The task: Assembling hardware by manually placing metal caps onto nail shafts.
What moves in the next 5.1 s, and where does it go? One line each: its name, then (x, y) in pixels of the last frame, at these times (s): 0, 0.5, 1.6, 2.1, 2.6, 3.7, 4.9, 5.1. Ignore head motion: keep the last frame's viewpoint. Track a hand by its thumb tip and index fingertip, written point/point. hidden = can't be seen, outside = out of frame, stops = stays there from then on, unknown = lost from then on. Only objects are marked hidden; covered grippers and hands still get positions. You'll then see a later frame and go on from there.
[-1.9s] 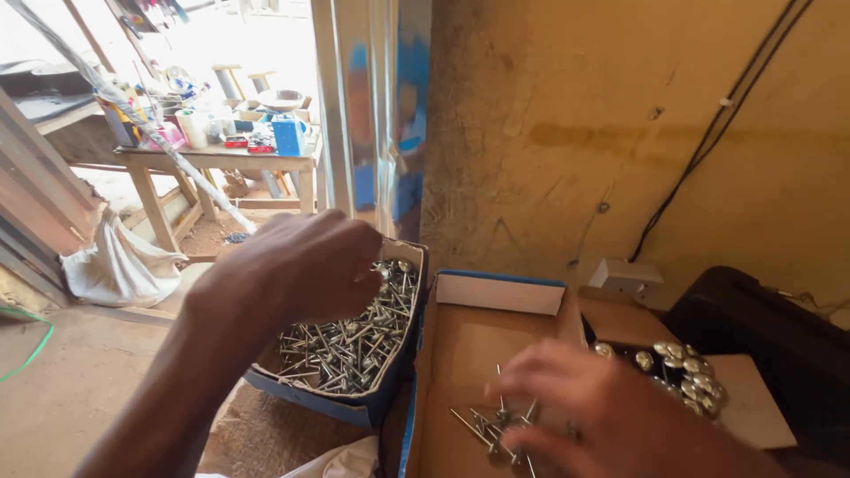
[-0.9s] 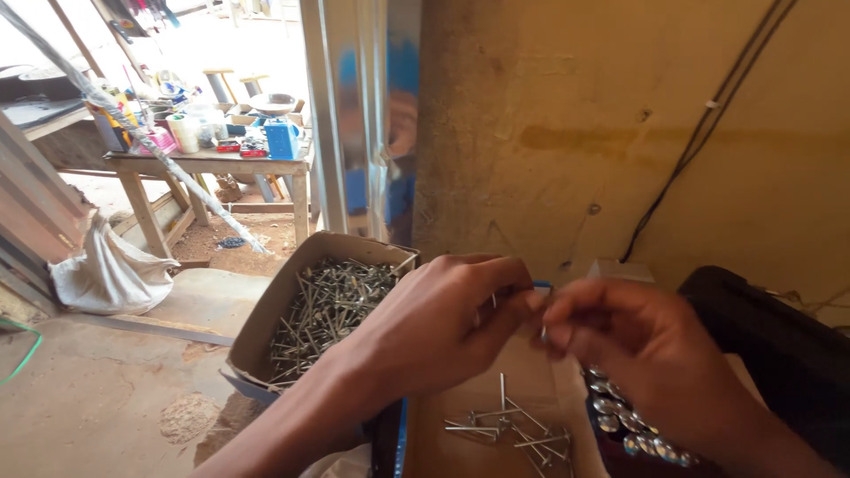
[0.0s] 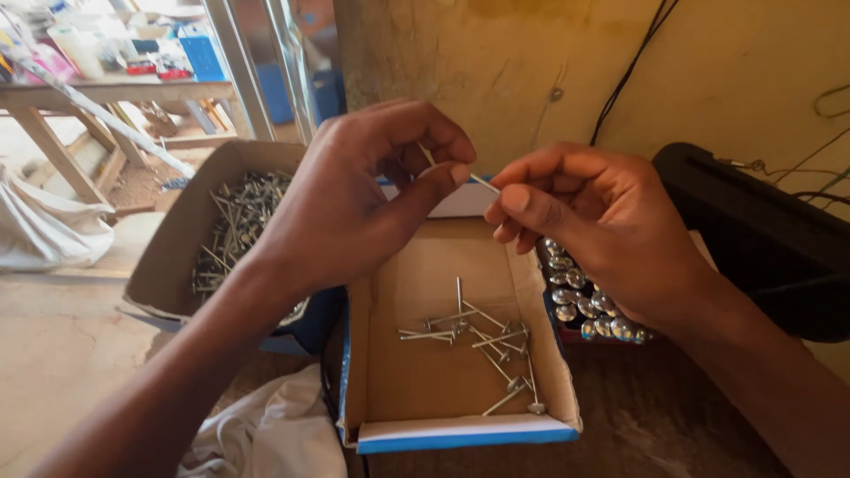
thin bent metal nail: (426, 154) (413, 141) hidden hidden hidden hidden hidden hidden
left hand: (457, 172)/(456, 161) (435, 159)/(448, 148) (273, 163)/(286, 178) (450, 357)/(460, 336) (453, 229)/(456, 223) (446, 166)/(447, 147) (469, 189)/(462, 186) (476, 186)/(472, 178)
right hand: (521, 192)/(501, 190) (498, 217)/(484, 199) (483, 257)/(476, 235) (486, 251)/(483, 228) (483, 241)/(470, 195) (535, 170)/(522, 177) (516, 194)/(495, 150) (506, 211)/(488, 166)

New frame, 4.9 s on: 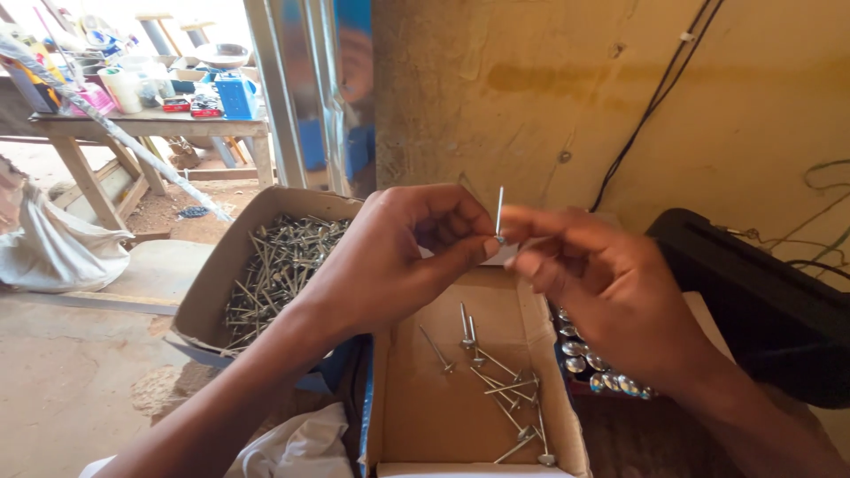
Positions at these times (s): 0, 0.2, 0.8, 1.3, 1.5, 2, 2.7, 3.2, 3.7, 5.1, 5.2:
capped metal nail: (499, 216) (504, 222) (519, 217) (517, 214) (517, 213) (509, 219) (493, 246) (472, 248) (387, 218) hidden hidden
left hand: (491, 253)/(484, 248) (499, 252)/(494, 243) (488, 229)/(483, 226) (479, 213)/(479, 214) (478, 212)/(482, 212) (477, 208)/(476, 210) (482, 216)/(477, 215) (465, 215)/(463, 218) (392, 173)/(389, 183) (308, 223)/(343, 232) (342, 245)/(361, 243)
right hand: (533, 258)/(514, 217) (524, 273)/(507, 231) (564, 228)/(538, 200) (561, 232)/(535, 228) (562, 226)/(532, 232) (555, 232)/(523, 243) (521, 269)/(505, 251) (507, 285)/(489, 261) (516, 282)/(496, 270) (493, 292)/(490, 278) (493, 292)/(489, 278)

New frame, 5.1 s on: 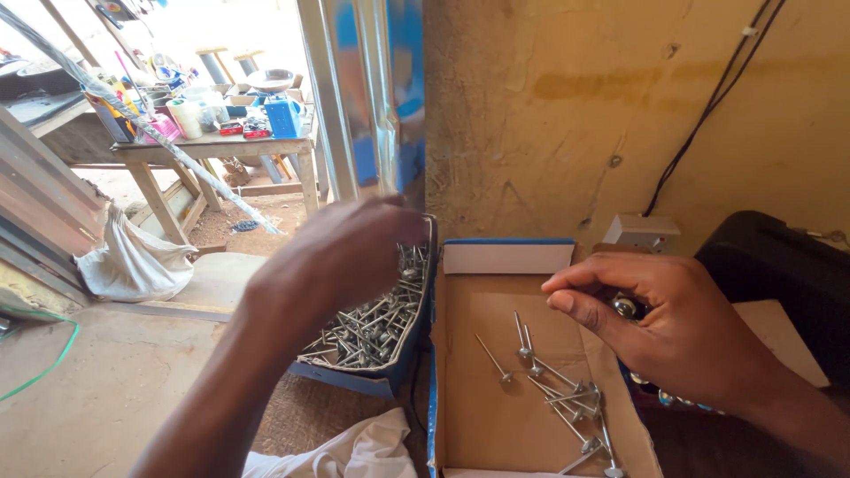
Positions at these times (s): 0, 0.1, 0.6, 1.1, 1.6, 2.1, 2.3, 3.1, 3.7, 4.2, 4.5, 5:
capped metal nail: (521, 335) (521, 335) (521, 335) (529, 315) (538, 294) (549, 269) (548, 248) (549, 258) (557, 245) stops
thin bent metal nail: hidden hidden hidden hidden hidden hidden hidden (477, 237) (498, 238) (503, 244) (500, 226) hidden
left hand: (369, 240)/(402, 248) (403, 260)/(421, 258) (358, 266)/(363, 281) (542, 304)/(531, 298) (517, 364)/(527, 365) (540, 263)/(548, 253) (525, 232)/(549, 225) (531, 250)/(534, 239) (538, 265)/(531, 242) (536, 262)/(528, 242) (535, 240)/(537, 221) (552, 266)/(565, 229)
right hand: (564, 306)/(557, 291) (564, 306)/(557, 291) (568, 309)/(560, 295) (577, 296)/(571, 274) (579, 290)/(575, 272) (571, 306)/(549, 267) (580, 293)/(565, 255) (577, 285)/(565, 268) (597, 256)/(590, 246) (607, 246)/(590, 236) (585, 271)/(575, 261) (573, 293)/(561, 272)

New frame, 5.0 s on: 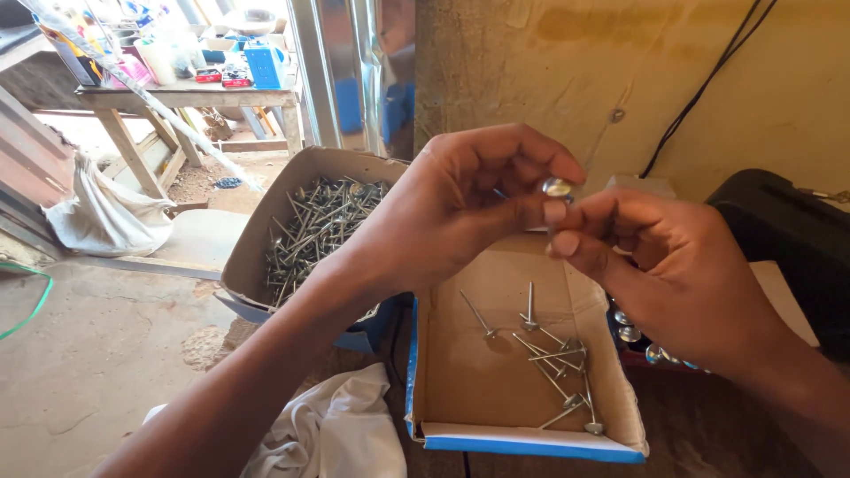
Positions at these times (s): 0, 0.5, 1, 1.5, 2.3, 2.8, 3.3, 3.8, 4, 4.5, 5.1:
capped metal nail: (558, 194) (559, 229) (575, 203) (578, 201) (535, 162) hidden hidden hidden hidden hidden hidden
capped metal nail: (478, 315) (478, 315) (478, 315) (478, 315) (478, 315) (478, 315) (503, 281) (534, 240) (548, 220) (554, 202) (556, 203)
thin bent metal nail: hidden hidden hidden hidden hidden hidden hidden hidden (512, 201) (480, 198) (473, 200)
left hand: (555, 215)/(572, 178) (549, 243)/(561, 174) (544, 197)/(546, 158) (546, 208)/(541, 191) (503, 155)/(499, 152) (377, 142)/(386, 150) (502, 336)/(499, 322) (504, 288)/(506, 278) (538, 233)/(540, 223) (539, 215)/(534, 193) (537, 212)/(524, 202)
right hand: (571, 249)/(560, 229) (572, 250)/(563, 224) (610, 213)/(587, 205) (625, 207)/(601, 193) (610, 219)/(586, 192) (597, 223)/(576, 218) (587, 227)/(572, 217) (571, 246)/(560, 227) (564, 253)/(548, 227) (593, 225)/(580, 218) (598, 217)/(589, 217)

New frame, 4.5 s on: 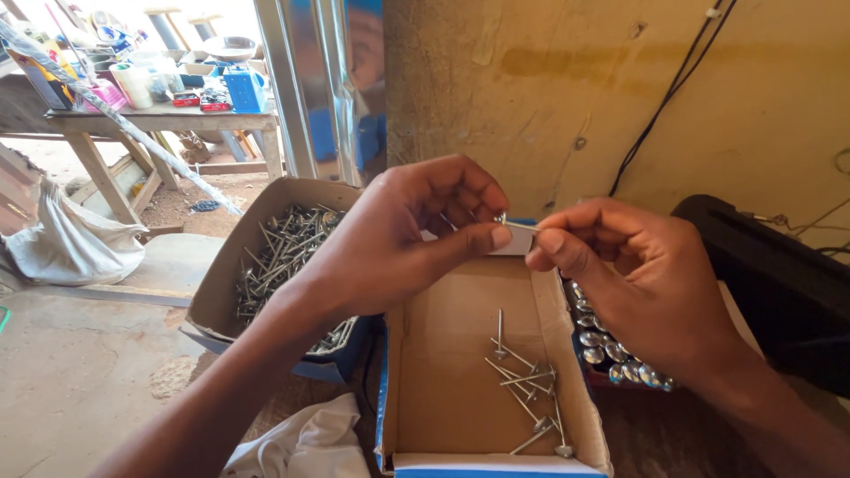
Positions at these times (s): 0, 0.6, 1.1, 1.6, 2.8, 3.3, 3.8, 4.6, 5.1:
capped metal nail: (518, 224) (519, 226) (524, 238) (516, 238) (539, 211) (537, 207) (538, 207) (528, 210) (528, 208)
thin bent metal nail: (446, 222) (439, 223) (447, 247) hidden (484, 210) (484, 204) (483, 202) (477, 203) (474, 204)
left hand: (502, 238)/(498, 215) (501, 235)/(489, 224) (501, 250)/(492, 242) (535, 268)/(515, 250) (518, 229)/(510, 198) (518, 226)/(512, 194) (517, 225)/(510, 197) (510, 219)/(501, 201) (510, 225)/(502, 198)
right hand: (556, 244)/(544, 237) (561, 238)/(552, 237) (562, 235)/(556, 234) (555, 231)/(547, 227) (571, 222)/(556, 226) (572, 225)/(555, 234) (574, 221)/(554, 235) (566, 229)/(554, 226) (562, 233)/(551, 230)

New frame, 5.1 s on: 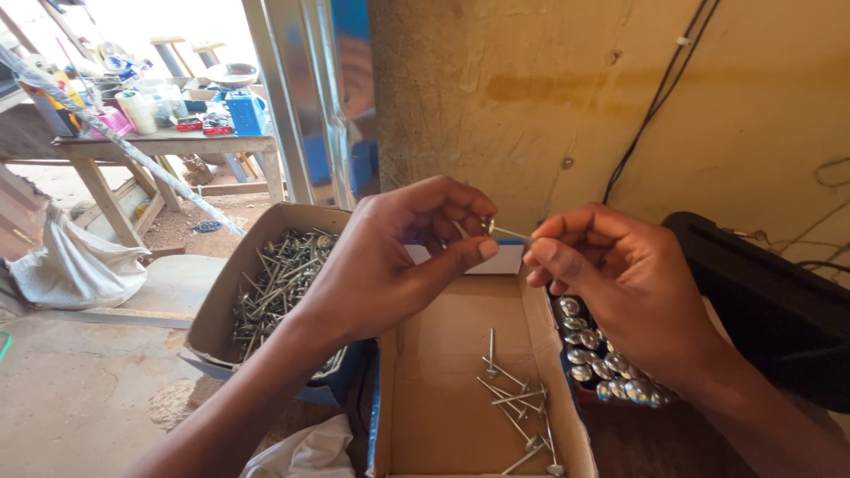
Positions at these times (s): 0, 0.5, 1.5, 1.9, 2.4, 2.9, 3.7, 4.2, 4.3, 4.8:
capped metal nail: (509, 232) (467, 208) hidden hidden hidden hidden hidden hidden hidden hidden
capped metal nail: hidden hidden hidden hidden hidden hidden (508, 262) (525, 240) (528, 250) (533, 224)
thin bent metal nail: (460, 228) hidden hidden hidden hidden hidden hidden (455, 249) (455, 259) hidden
left hand: (493, 248)/(486, 222) (469, 226)/(479, 204) (342, 244)/(353, 249) (479, 311)/(475, 298) (528, 432)/(530, 408) (513, 389)/(526, 386) (500, 238)/(502, 237) (513, 256)/(509, 240) (506, 275)/(505, 255) (516, 246)/(513, 242)
right hand: (546, 253)/(536, 250) (536, 268)/(528, 261) (560, 259)/(553, 252) (566, 268)/(569, 253) (557, 273)/(557, 259) (543, 284)/(546, 268) (542, 294)/(525, 282) (564, 259)/(546, 251) (568, 253)/(552, 243) (557, 266)/(549, 205)

